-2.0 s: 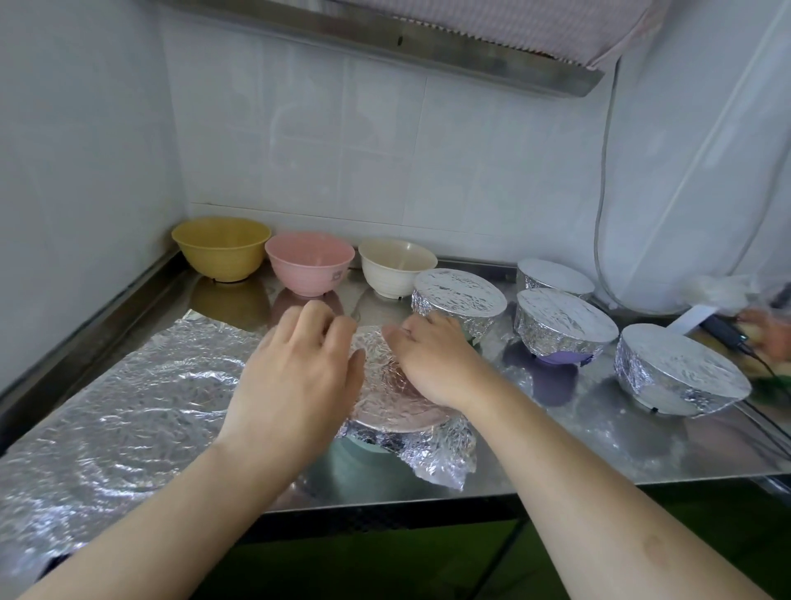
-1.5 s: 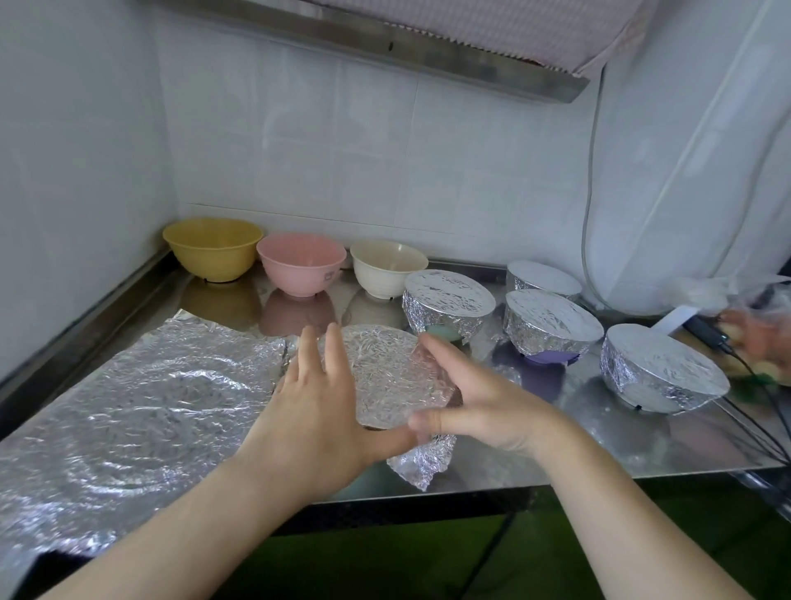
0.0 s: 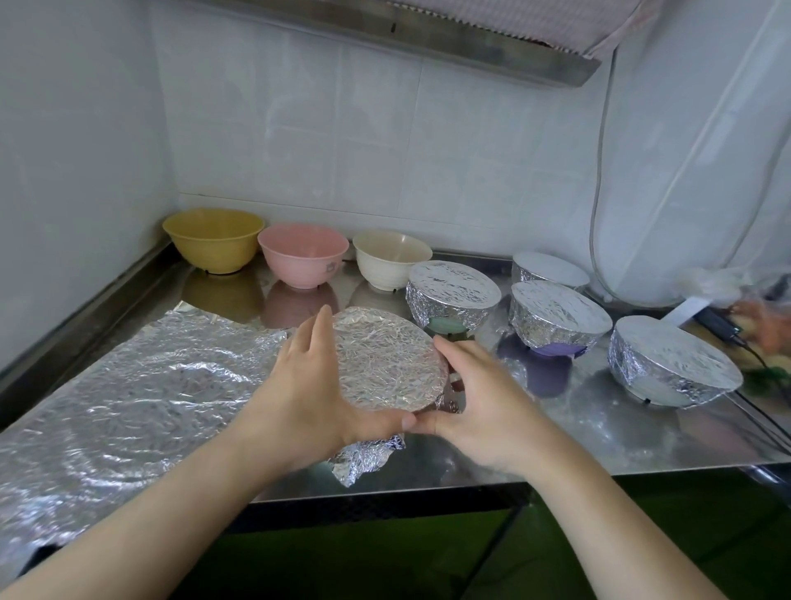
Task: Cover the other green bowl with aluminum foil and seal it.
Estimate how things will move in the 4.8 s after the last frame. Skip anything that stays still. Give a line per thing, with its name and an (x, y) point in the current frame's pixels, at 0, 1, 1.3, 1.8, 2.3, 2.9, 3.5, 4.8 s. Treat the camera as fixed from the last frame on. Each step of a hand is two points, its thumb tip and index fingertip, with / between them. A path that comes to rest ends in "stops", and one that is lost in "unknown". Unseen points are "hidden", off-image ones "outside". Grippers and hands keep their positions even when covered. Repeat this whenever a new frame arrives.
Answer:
left hand: (417, 427)/(327, 299) (413, 424)/(331, 293) (406, 425)/(327, 301) (397, 436)/(328, 298) (411, 427)/(319, 297) (408, 408)/(306, 292) (403, 427)/(325, 296) (413, 417)/(329, 297)
right hand: (397, 426)/(416, 337) (362, 327)/(355, 303) (369, 346)/(393, 297) (388, 440)/(413, 316) (382, 427)/(419, 310) (413, 329)/(417, 294) (411, 331)/(417, 294) (408, 383)/(416, 321)

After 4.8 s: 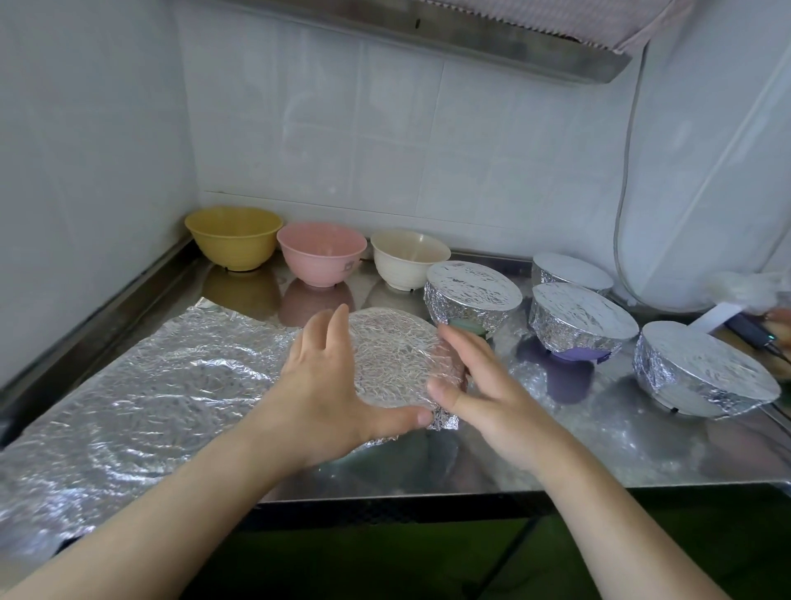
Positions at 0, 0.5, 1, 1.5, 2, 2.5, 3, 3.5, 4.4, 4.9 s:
left hand: (437, 422)/(350, 296) (424, 435)/(349, 296) (424, 436)/(349, 302) (405, 443)/(344, 294) (417, 436)/(350, 298) (436, 426)/(360, 295) (412, 444)/(353, 294) (412, 446)/(359, 289) (412, 442)/(356, 293) (411, 461)/(362, 291)
right hand: (430, 386)/(437, 323) (412, 421)/(446, 325) (429, 332)/(436, 303) (442, 331)/(444, 321) (438, 350)/(441, 314) (406, 351)/(413, 312) (412, 439)/(428, 324) (407, 429)/(438, 310) (400, 440)/(436, 307) (400, 449)/(441, 312)

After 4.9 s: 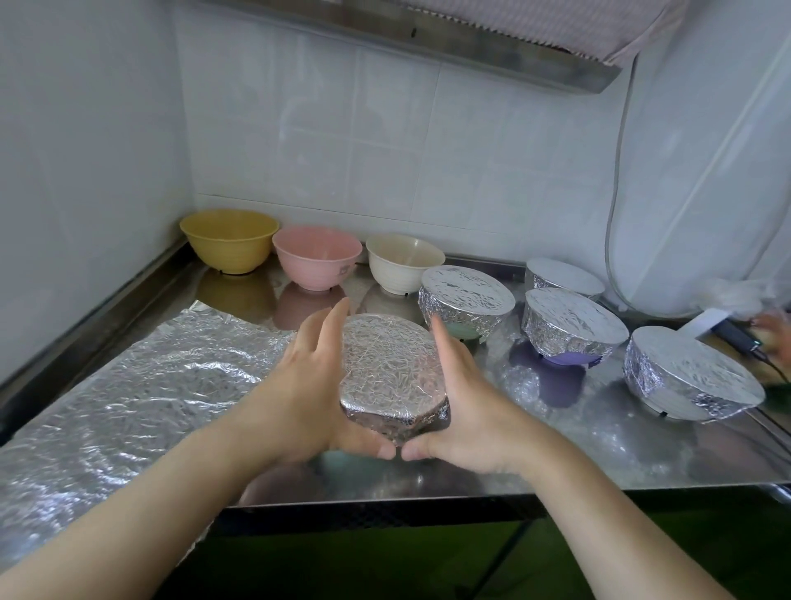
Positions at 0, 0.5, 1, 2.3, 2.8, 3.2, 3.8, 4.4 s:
left hand: (405, 464)/(357, 295) (421, 424)/(348, 303) (420, 425)/(341, 301) (413, 439)/(347, 301) (415, 439)/(351, 300) (412, 443)/(351, 298) (401, 445)/(353, 293) (381, 424)/(336, 302)
right hand: (394, 452)/(435, 316) (409, 346)/(426, 314) (413, 358)/(433, 321) (405, 432)/(420, 337) (405, 430)/(428, 327) (399, 434)/(418, 344) (441, 321)/(448, 309) (419, 356)/(434, 316)

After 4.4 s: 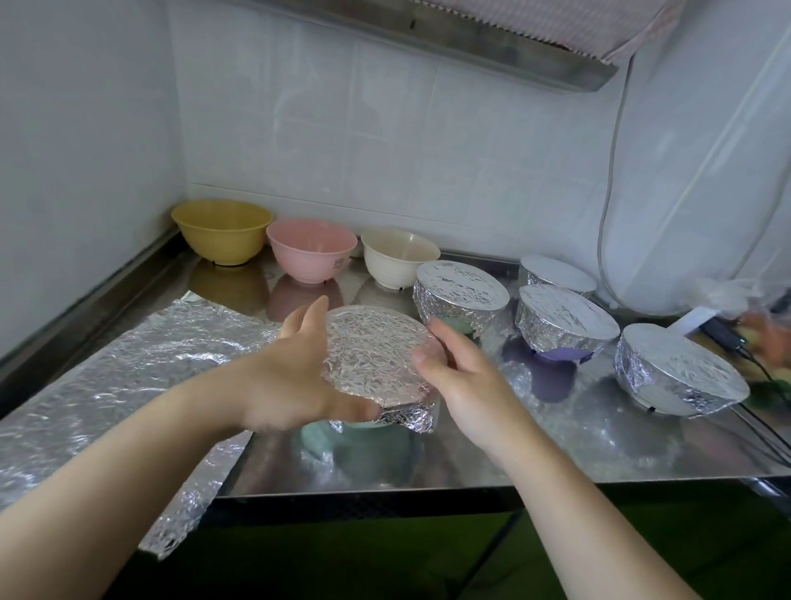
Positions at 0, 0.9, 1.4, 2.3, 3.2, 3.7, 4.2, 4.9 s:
left hand: (376, 415)/(332, 294) (400, 423)/(330, 288) (399, 409)/(339, 290) (392, 419)/(341, 297) (390, 424)/(340, 295) (400, 430)/(343, 296) (400, 424)/(339, 292) (385, 442)/(344, 297)
right hand: (414, 348)/(430, 309) (409, 401)/(423, 332) (431, 367)/(425, 335) (417, 394)/(426, 333) (405, 398)/(427, 334) (397, 399)/(425, 329) (390, 434)/(434, 306) (389, 402)/(406, 432)

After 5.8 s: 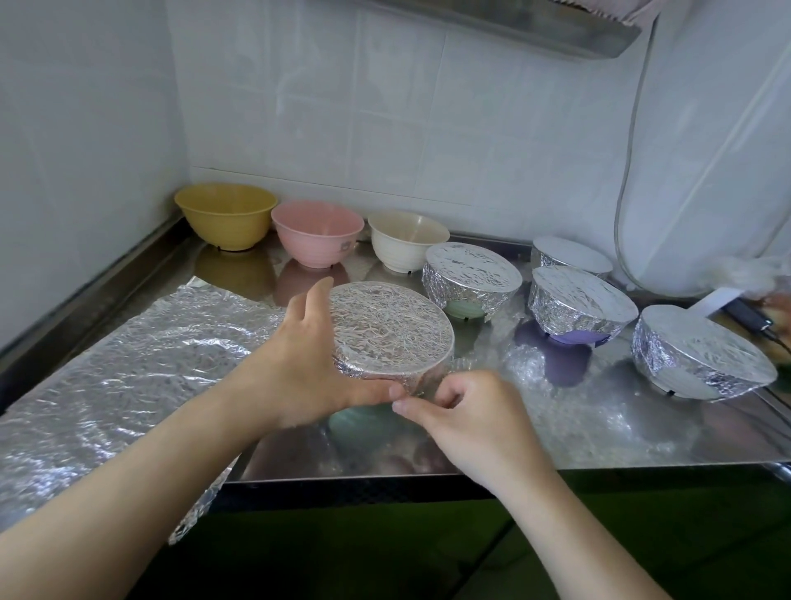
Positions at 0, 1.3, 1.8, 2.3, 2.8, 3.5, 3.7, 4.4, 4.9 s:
left hand: (408, 400)/(343, 275) (417, 417)/(344, 265) (429, 425)/(360, 272) (428, 413)/(352, 276) (437, 400)/(343, 276) (421, 416)/(347, 281) (419, 418)/(347, 279) (417, 391)/(349, 273) (405, 402)/(350, 276)
right hand: (395, 401)/(440, 425) (403, 286)/(410, 267) (423, 300)/(415, 309) (405, 281)/(409, 280) (404, 291)/(401, 300) (425, 289)/(418, 302) (434, 296)/(419, 293) (437, 289)/(419, 302) (450, 336)/(430, 341)

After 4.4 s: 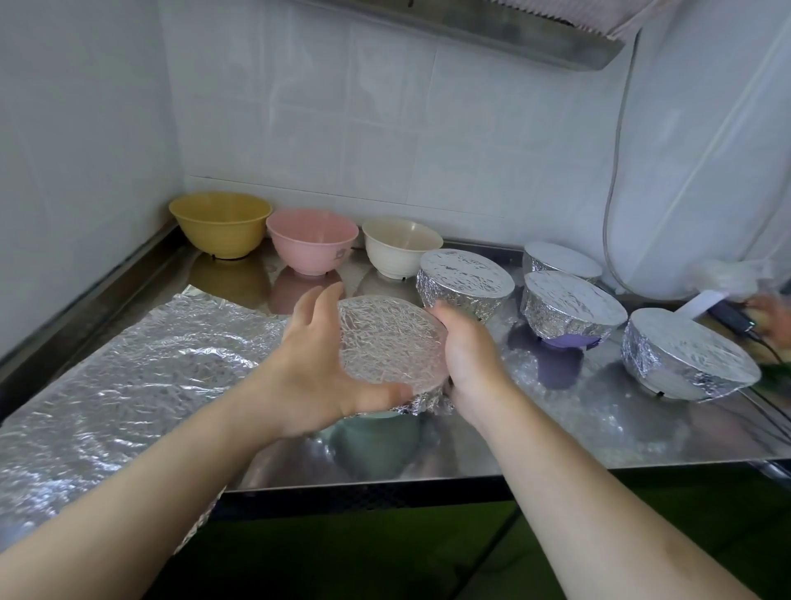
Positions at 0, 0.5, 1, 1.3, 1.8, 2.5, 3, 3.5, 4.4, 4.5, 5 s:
left hand: (414, 398)/(345, 281) (402, 408)/(346, 284) (409, 402)/(353, 289) (405, 403)/(351, 290) (410, 412)/(351, 292) (411, 412)/(350, 300) (408, 412)/(350, 291) (401, 399)/(347, 312) (413, 380)/(327, 289) (398, 371)/(317, 283) (350, 324)/(320, 300)
right hand: (432, 296)/(414, 309) (444, 342)/(425, 347) (424, 412)/(417, 376) (427, 423)/(415, 381) (424, 424)/(405, 399) (420, 396)/(428, 396) (408, 392)/(435, 425) (394, 425)/(402, 430) (426, 307)/(413, 306) (439, 318)/(425, 327) (430, 305)/(417, 294)

